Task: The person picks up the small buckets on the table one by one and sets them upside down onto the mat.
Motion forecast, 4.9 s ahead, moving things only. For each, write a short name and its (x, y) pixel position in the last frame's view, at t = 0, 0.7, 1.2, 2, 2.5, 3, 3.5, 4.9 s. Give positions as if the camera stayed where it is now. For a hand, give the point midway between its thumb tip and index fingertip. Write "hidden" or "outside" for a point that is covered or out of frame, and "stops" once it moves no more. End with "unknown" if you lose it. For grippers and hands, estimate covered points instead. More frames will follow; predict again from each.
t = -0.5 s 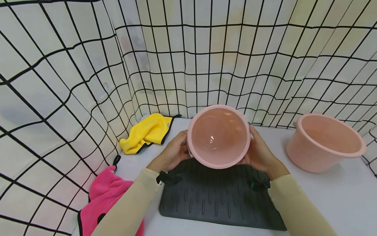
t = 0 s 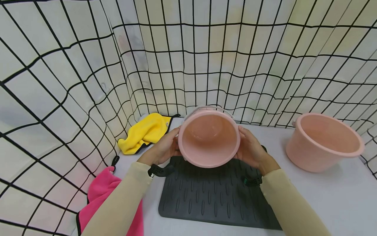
small pink bucket: (209, 137) (205, 133) (202, 130) (199, 129) (196, 138) (194, 143) (195, 145) (194, 149)
left hand: (180, 129) (173, 127) (173, 126) (173, 128) (171, 133) (171, 138) (171, 142) (171, 149)
right hand: (223, 128) (218, 124) (214, 126) (209, 128) (205, 136) (201, 141) (201, 144) (200, 149)

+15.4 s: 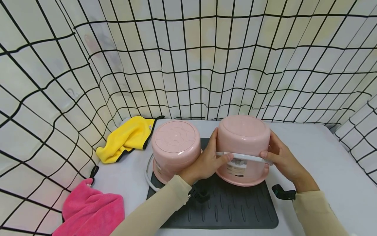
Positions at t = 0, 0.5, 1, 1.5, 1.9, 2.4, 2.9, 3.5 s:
left hand: (218, 137) (218, 144) (218, 145) unknown
right hand: (253, 139) (249, 144) (249, 146) (249, 146) (249, 146) (253, 146) (260, 147) (264, 149)

